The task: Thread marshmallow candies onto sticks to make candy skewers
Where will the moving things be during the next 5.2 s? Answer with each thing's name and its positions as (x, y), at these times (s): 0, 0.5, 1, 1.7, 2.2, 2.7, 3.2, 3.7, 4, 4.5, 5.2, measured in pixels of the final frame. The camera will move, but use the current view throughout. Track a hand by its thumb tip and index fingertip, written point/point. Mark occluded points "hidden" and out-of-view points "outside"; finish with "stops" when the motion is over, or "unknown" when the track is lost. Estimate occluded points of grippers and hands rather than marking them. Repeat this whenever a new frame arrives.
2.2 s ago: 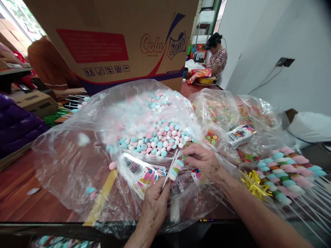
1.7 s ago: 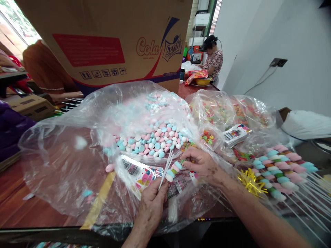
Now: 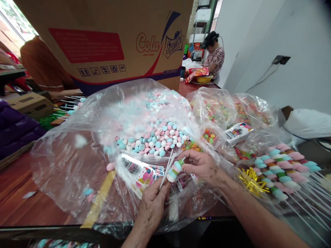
bunch of white sticks: (168, 169) (165, 170) (165, 170) (144, 173) (141, 172) (143, 172) (145, 172) (145, 172) (146, 172) (155, 171) (157, 171)
full marshmallow and gummy skewer: (175, 172) (175, 172) (173, 172) (154, 164) (151, 163) (153, 163) (155, 164) (156, 163) (156, 163) (165, 163) (165, 162)
left hand: (169, 183)/(167, 198) (169, 182)/(167, 196) (168, 183)/(168, 196) (158, 176)/(157, 182) (155, 176)/(154, 184) (156, 177)/(156, 183) (157, 177)/(156, 185) (158, 176)/(156, 184) (158, 176)/(157, 183) (162, 178)/(163, 186) (164, 178)/(165, 184)
right hand: (181, 169)/(179, 162) (181, 167)/(185, 163) (180, 165)/(179, 162) (175, 142)/(171, 140) (170, 149)/(165, 149) (162, 156)/(159, 152) (172, 153)/(170, 154) (170, 150)/(168, 150) (167, 155)/(163, 155) (172, 142)/(173, 142) (171, 145)/(173, 143)

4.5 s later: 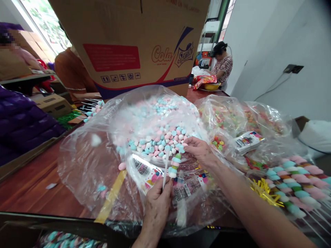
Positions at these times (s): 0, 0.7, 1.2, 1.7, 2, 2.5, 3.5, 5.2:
bunch of white sticks: (165, 173) (167, 172) (165, 173) (165, 173) (165, 173) (167, 172) (162, 172) (167, 166)
full marshmallow and gummy skewer: (175, 165) (176, 165) (174, 165) (176, 164) (175, 164) (177, 164) (173, 167) (306, 165)
blue marshmallow: (181, 148) (182, 150) (177, 155) hidden hidden hidden hidden hidden
left hand: (173, 180)/(173, 188) (175, 181)/(174, 186) (172, 179)/(172, 188) (172, 180)/(172, 188) (172, 180)/(172, 187) (171, 181)/(172, 188) (172, 179)/(170, 187) (176, 173)/(174, 182)
right hand: (182, 146)/(183, 146) (183, 148)/(184, 146) (179, 155)/(177, 153) (182, 146)/(179, 144) (183, 148)/(178, 145) (183, 150)/(177, 147) (180, 160)/(172, 154) (317, 170)/(314, 169)

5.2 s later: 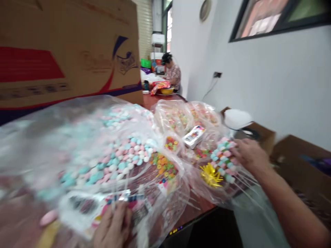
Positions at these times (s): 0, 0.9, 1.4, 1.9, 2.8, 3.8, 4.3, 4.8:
bunch of white sticks: (115, 196) (110, 207) (107, 208) (110, 206) (110, 205) (123, 202) (123, 198) (121, 200)
white stick with a few marshmallows: hidden (121, 195) (118, 198) (120, 197) (121, 196) (132, 191) (131, 192) (128, 196)
white marshmallow: hidden hidden hidden hidden hidden (138, 168) (133, 173) (131, 179)
blue marshmallow: hidden hidden hidden hidden hidden hidden (135, 169) (135, 177)
left hand: (126, 201)/(128, 211) (119, 208)/(122, 207) (117, 209)/(121, 210) (119, 208)/(124, 214) (120, 208)/(125, 216) (128, 208)/(129, 225) stops
right hand: (233, 148)/(232, 148) (140, 167)/(137, 167) (145, 161)/(144, 158) (146, 164)/(143, 164) (146, 169)/(143, 173) (138, 168)/(140, 164) (135, 174)/(135, 171) (138, 180)/(134, 179)

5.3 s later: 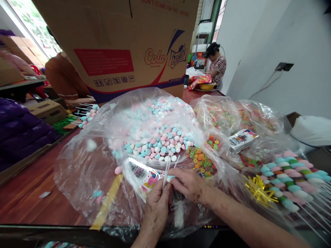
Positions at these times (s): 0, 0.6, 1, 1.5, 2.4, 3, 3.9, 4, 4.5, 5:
blue marshmallow: (172, 178) (168, 173) (168, 172) (168, 171) (168, 172) (168, 172) (169, 172) stops
left hand: (170, 183)/(171, 194) (167, 181)/(169, 186) (168, 181)/(169, 185) (167, 181)/(168, 187) (167, 181)/(169, 186) (168, 181)/(169, 187) (167, 181)/(169, 187) (168, 181)/(169, 187) (170, 181)/(171, 190) (171, 181)/(171, 192)
right hand: (174, 177)/(168, 175) (181, 151)/(178, 149) (176, 157)/(172, 156) (184, 150)/(183, 152) (182, 150)/(180, 151) (178, 156)/(174, 157) (179, 155)/(178, 155) (179, 157)/(177, 157) (180, 151)/(178, 150) (177, 151)/(175, 148)

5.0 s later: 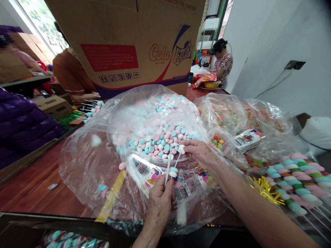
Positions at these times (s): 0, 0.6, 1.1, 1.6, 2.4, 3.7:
bunch of white sticks: (168, 169) (168, 170) (167, 170) (165, 171) (169, 170) (176, 169)
white stick with a few marshmallows: (174, 169) (174, 170) (173, 170) (172, 169) (176, 169) (182, 174)
white marshmallow: (172, 174) (173, 175) (172, 175) (171, 174) (174, 175) (179, 179)
blue marshmallow: (174, 170) (174, 170) (173, 170) (172, 170) (175, 171) (181, 176)
white marshmallow: (182, 149) (179, 152) (176, 156) (173, 165) (178, 165) (190, 161)
right hand: (181, 149)/(179, 146) (181, 153)/(174, 149) (181, 158)/(173, 152) (191, 154)/(184, 149) (177, 171)/(176, 161) (187, 165)/(188, 161)

